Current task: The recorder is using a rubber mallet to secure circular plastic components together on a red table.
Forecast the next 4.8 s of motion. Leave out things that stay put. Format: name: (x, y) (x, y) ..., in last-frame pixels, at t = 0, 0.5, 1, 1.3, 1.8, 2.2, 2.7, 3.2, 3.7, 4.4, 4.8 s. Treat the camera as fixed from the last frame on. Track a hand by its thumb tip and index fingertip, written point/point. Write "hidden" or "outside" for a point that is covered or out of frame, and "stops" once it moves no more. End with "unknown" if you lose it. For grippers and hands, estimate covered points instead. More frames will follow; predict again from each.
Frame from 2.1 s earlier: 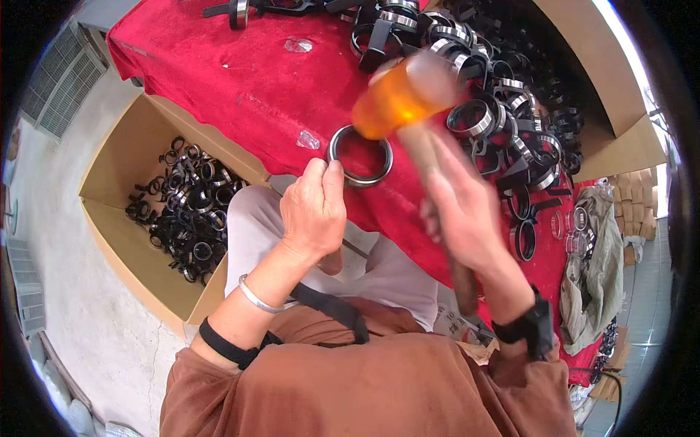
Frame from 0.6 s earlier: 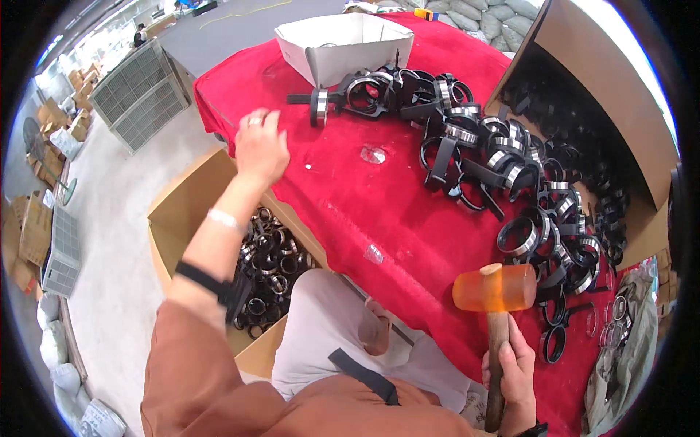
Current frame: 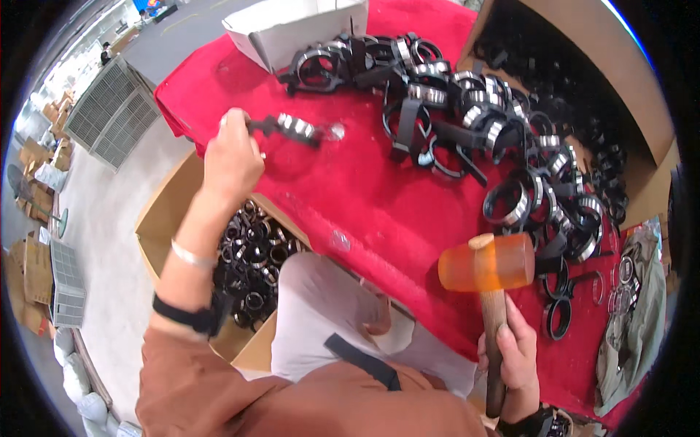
amber rubber mallet with wooden handle: (491, 290) (486, 289) (504, 283) (399, 234) (460, 189) (421, 222) (457, 242) (547, 203) (519, 267) (450, 310) (446, 313)
black and silver ring with handle: (295, 129) (402, 247) (409, 242) (408, 247) (402, 250) (401, 250) (404, 254) (400, 254) (396, 252) (400, 245) (405, 240)
left hand: (247, 137)/(244, 120) (369, 278)/(367, 287) (381, 274)/(375, 286) (378, 273)/(373, 285) (373, 281)/(367, 291) (370, 280)/(368, 290) (380, 266)/(374, 284) (375, 265)/(372, 281) (370, 264)/(369, 281) (378, 264)/(370, 280) (379, 270)/(375, 286)
right hand: (501, 327)/(499, 293) (485, 344)/(497, 302) (497, 354)/(521, 296) (430, 300)/(435, 247) (495, 274)/(494, 208) (445, 278)/(444, 233) (469, 301)/(474, 259) (541, 290)/(548, 222) (508, 338)/(521, 283) (452, 356)/(469, 321) (452, 360)/(468, 322)

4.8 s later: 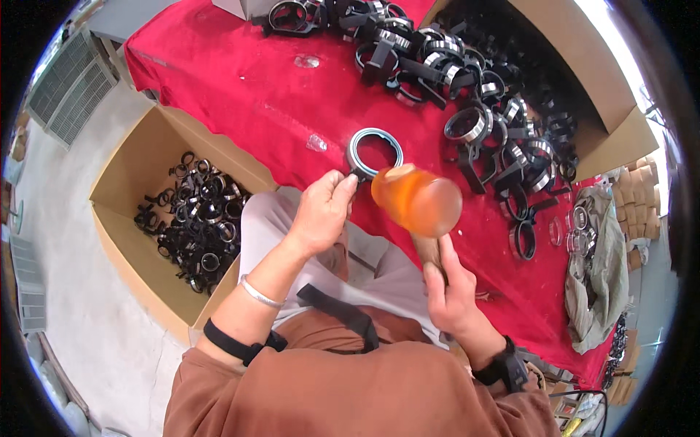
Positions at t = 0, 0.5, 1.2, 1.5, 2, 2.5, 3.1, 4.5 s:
amber rubber mallet with wooden handle: (421, 216) (372, 121) (480, 195) (476, 194) (480, 195) (501, 187) (393, 119) (399, 82)
black and silver ring with handle: (375, 154) (374, 159) (219, 166) hidden hidden hidden hidden hidden
black and silver ring with handle: (392, 43) (392, 43) (392, 43) (399, 39) (411, 39) (373, 154) (376, 164) (373, 165)
left hand: (354, 178)/(348, 198) (350, 184)/(345, 202) (205, 178)/(208, 179) (379, 45)/(352, 52) (364, 56)/(353, 79) (349, 180)/(351, 200) (353, 188)/(353, 207) (358, 172)/(354, 197)
right hand: (434, 266)/(443, 224) (404, 171)/(405, 133) (482, 239)/(483, 207) (483, 237)/(480, 207) (486, 238)/(479, 211) (465, 259)/(484, 210) (422, 179)/(424, 137) (434, 140)/(431, 90)

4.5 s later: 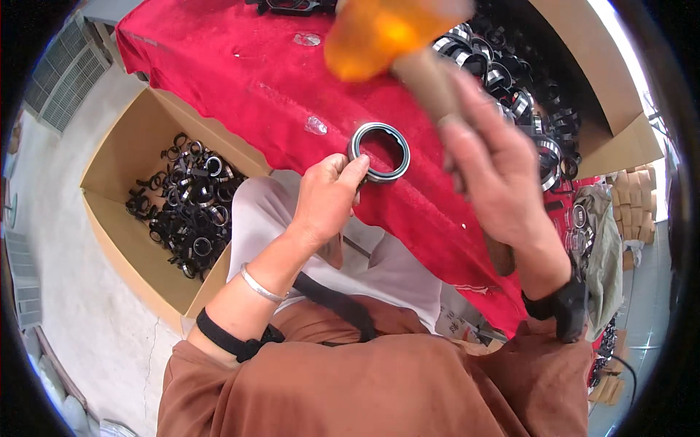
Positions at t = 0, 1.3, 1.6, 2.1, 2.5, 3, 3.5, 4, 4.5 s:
amber rubber mallet with wooden handle: (416, 63) (549, 179) (448, 207) (538, 230) (534, 227) (485, 179) (533, 136) (448, 105) (449, 73)
black and silver ring with handle: (378, 152) (383, 155) (358, 153) hidden hidden hidden hidden hidden hidden
black and silver ring with handle: (476, 122) (476, 122) (476, 122) (476, 122) (464, 121) (387, 151) stops
left hand: (362, 158)/(357, 185) (363, 161)/(346, 183) (318, 165)/(319, 176) (412, 158)/(380, 154) (445, 138)/(434, 138) (354, 181)/(356, 197) (360, 182)/(361, 199) (354, 186)/(354, 203) (368, 159)/(364, 185)
right hand: (451, 131)/(450, 75) (518, 247)/(532, 201) (453, 263)/(464, 223) (524, 266)/(534, 237) (523, 264)/(532, 236) (492, 242)/(504, 194) (493, 231)/(520, 170) (471, 163)/(477, 104) (486, 129)/(481, 82)

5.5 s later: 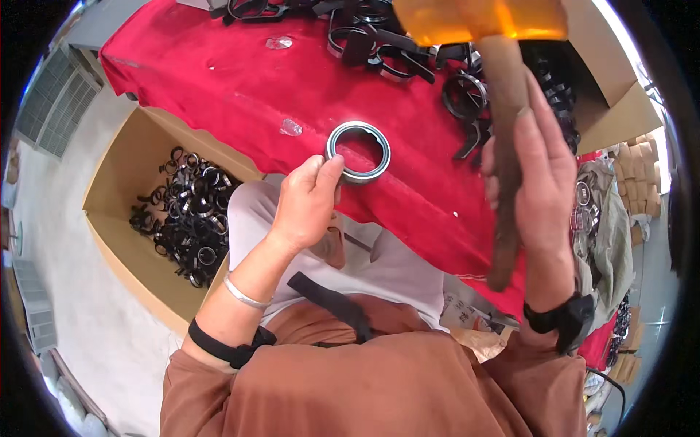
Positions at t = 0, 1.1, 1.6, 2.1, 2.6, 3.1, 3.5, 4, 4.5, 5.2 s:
amber rubber mallet with wooden handle: (500, 55) (449, 188) (436, 203) (522, 203) (517, 198) (444, 158) (435, 155) (448, 161) (386, 49) (415, 86)
black and silver ring with handle: (358, 152) (363, 146) (362, 146) (193, 179) hidden hidden hidden hidden hidden hidden
black and silver ring with handle: (352, 42) (352, 42) (352, 42) (352, 42) (353, 36) (353, 153) (367, 144) (367, 137) (363, 145) (367, 147)
left hand: (337, 159)/(332, 187) (342, 158)/(332, 178) (344, 155)/(334, 174) (176, 180)/(170, 176) (334, 7)/(328, 15) (292, 193)/(306, 192) (347, 175)/(348, 190) (350, 169)/(355, 188) (340, 176)/(348, 194) (347, 150)/(350, 178)
right hand: (503, 122)/(487, 85) (461, 233)/(476, 191) (439, 257)/(454, 213) (512, 247)/(523, 215) (514, 241)/(516, 213) (455, 220)/(462, 176) (451, 219)/(465, 170) (466, 234)/(477, 179) (423, 153)/(418, 79) (449, 132)/(447, 93)

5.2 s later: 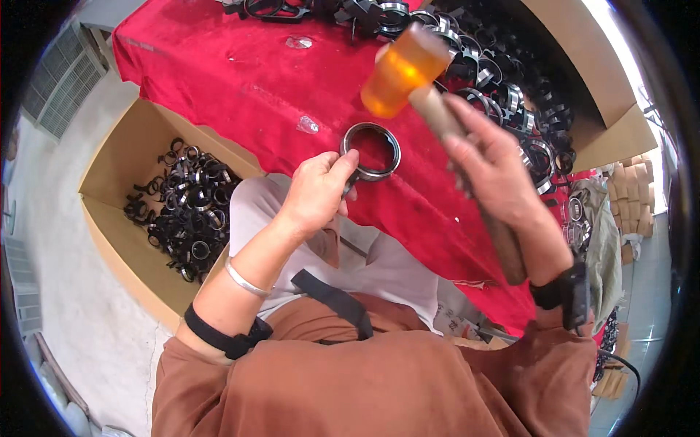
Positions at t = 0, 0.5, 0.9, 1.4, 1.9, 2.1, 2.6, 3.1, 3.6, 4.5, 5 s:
amber rubber mallet with wooden handle: (422, 96) (400, 95) (394, 97) (477, 116) (508, 162) (434, 213) (478, 213) (477, 210) (468, 198) (382, 107) (408, 107)
black and silver ring with handle: (370, 151) (368, 153) (373, 153) (370, 153) (364, 151) (369, 146) (217, 171) hidden hidden hidden hidden
black and silver ring with handle: (410, 73) (410, 73) (410, 73) (410, 73) (410, 73) (410, 73) (410, 73) (401, 73) (362, 120) (371, 142) (363, 142)
left hand: (353, 152)/(354, 180) (347, 150)/(339, 177) (340, 146)/(338, 172) (334, 146)/(336, 172) (336, 145)/(339, 169) (340, 143)/(342, 166) (192, 168)/(192, 175) (372, 67)/(370, 60) (333, 141)/(335, 166) (348, 166)/(349, 185) (340, 170)/(338, 194)
right hand: (452, 140)/(451, 104) (440, 130)/(429, 86) (432, 138)/(422, 93) (486, 171)/(486, 135) (496, 229)/(513, 183) (438, 256)/(459, 216) (470, 259)/(489, 221) (475, 255)/(488, 217) (464, 253)/(472, 218) (418, 159)/(420, 104) (431, 168)/(434, 117)

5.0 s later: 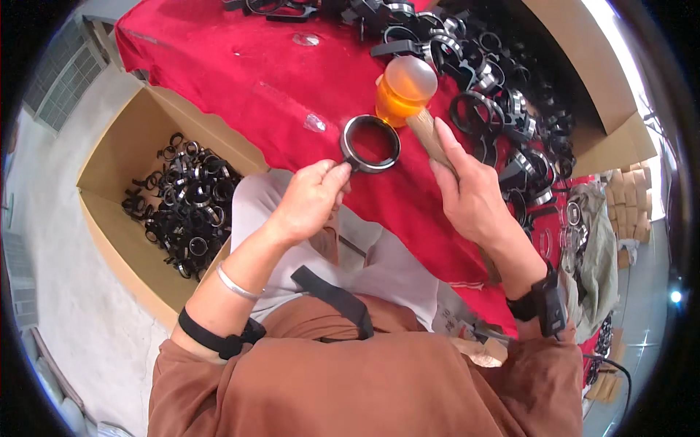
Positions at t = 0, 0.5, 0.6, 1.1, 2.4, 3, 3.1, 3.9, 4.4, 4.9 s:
amber rubber mallet with wooden handle: (416, 111) (458, 37) (402, 101) (407, 96) (490, 199) (474, 213) (478, 206) (483, 198) (495, 180) (508, 120)
black and silver ring with handle: (370, 144) (364, 148) (375, 149) (375, 149) (364, 146) (192, 208) hidden hidden hidden hidden
black and silver ring with handle: (440, 52) (440, 52) (440, 52) (440, 52) (440, 52) (440, 52) (440, 52) (429, 8) (369, 140) (370, 140)
left hand: (346, 170)/(343, 195) (346, 148)/(341, 177) (353, 146)/(351, 171) (347, 148)/(344, 174) (335, 146)/(341, 163) (151, 182)/(148, 183) (204, 125)/(196, 119) (385, 10)/(369, 36) (338, 167)/(342, 186) (346, 168)/(349, 189)
right hand: (436, 171)/(441, 122) (459, 124)/(459, 83) (441, 141)/(437, 100) (441, 137)/(435, 99) (454, 247)/(470, 204) (480, 258)/(481, 217) (485, 250)/(484, 211) (487, 240)/(485, 210) (475, 251)/(497, 199) (485, 217)/(509, 161)

